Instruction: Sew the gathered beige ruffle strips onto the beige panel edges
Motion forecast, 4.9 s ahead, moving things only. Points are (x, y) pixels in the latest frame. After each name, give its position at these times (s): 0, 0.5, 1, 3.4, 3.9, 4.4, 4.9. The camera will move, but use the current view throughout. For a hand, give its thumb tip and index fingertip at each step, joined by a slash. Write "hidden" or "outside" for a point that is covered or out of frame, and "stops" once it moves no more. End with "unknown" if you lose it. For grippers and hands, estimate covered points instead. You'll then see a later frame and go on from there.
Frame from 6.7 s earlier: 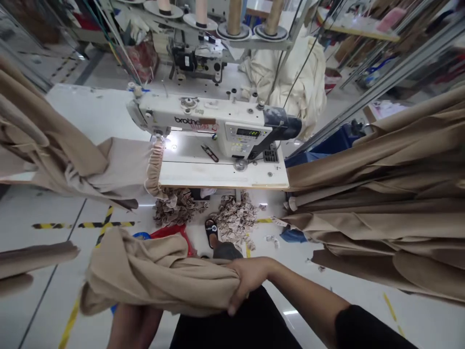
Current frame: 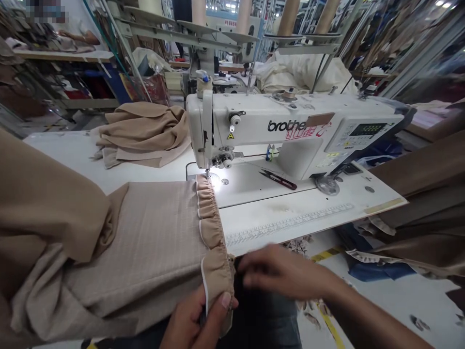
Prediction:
light beige fabric panel: hidden (156, 231) (156, 198) (149, 241) (151, 236) (152, 232) (154, 210)
gathered beige ruffle strip: hidden (212, 243) (214, 229) (214, 245) (214, 236) (214, 227) (216, 231)
right hand: (244, 285)/(234, 275) (219, 222)/(205, 203) (221, 217)/(210, 209) (216, 217)/(206, 189) (246, 236)/(233, 218) (229, 243)/(218, 228) (226, 232)/(217, 223)

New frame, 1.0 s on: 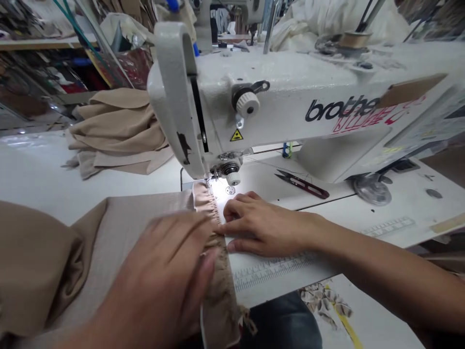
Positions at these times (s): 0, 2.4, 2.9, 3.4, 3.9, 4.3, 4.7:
light beige fabric panel: (131, 233) (121, 303) (122, 298) (122, 293) (129, 251) (129, 233) (132, 226)
gathered beige ruffle strip: (218, 257) (219, 272) (219, 264) (218, 255) (221, 259) (222, 259) (222, 255)
right hand: (226, 251)/(212, 235) (220, 250)/(205, 208) (266, 291)/(245, 257) (240, 298)/(224, 265) (234, 279)/(222, 258) (229, 265)/(218, 248) (223, 238)/(215, 227)

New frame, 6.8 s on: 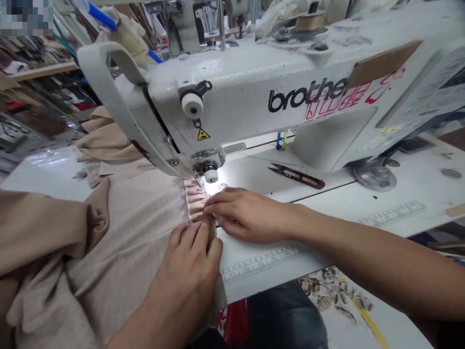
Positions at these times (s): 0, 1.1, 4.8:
light beige fabric panel: (131, 238) (134, 218) (126, 183)
gathered beige ruffle strip: (198, 208) (214, 254) (194, 194)
left hand: (207, 253)/(215, 247) (205, 226)/(204, 203) unknown
right hand: (221, 219)/(203, 214) (209, 229)/(203, 213) unknown

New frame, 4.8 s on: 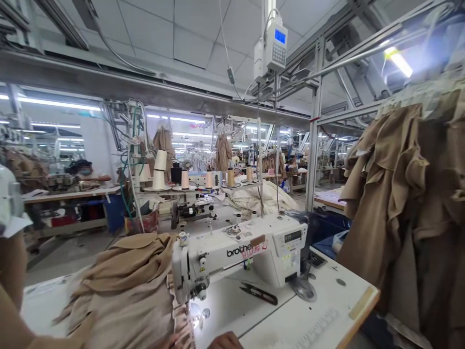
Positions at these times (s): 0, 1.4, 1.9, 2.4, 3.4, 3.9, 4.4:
light beige fabric panel: (127, 315) hidden hidden (128, 324) outside stops
gathered beige ruffle strip: (183, 330) hidden hidden outside outside (203, 346) outside

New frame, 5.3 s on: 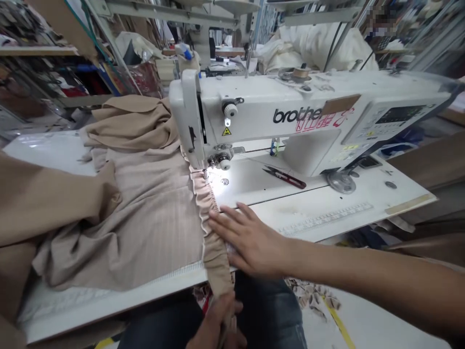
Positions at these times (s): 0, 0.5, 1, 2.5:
light beige fabric panel: (142, 218) (148, 217) (153, 199) (151, 192)
gathered beige ruffle strip: (214, 242) (213, 235) (210, 218) (206, 213)
right hand: (217, 250)/(204, 219) (218, 215)/(208, 207) (221, 219)/(210, 212) (225, 186)/(218, 182)

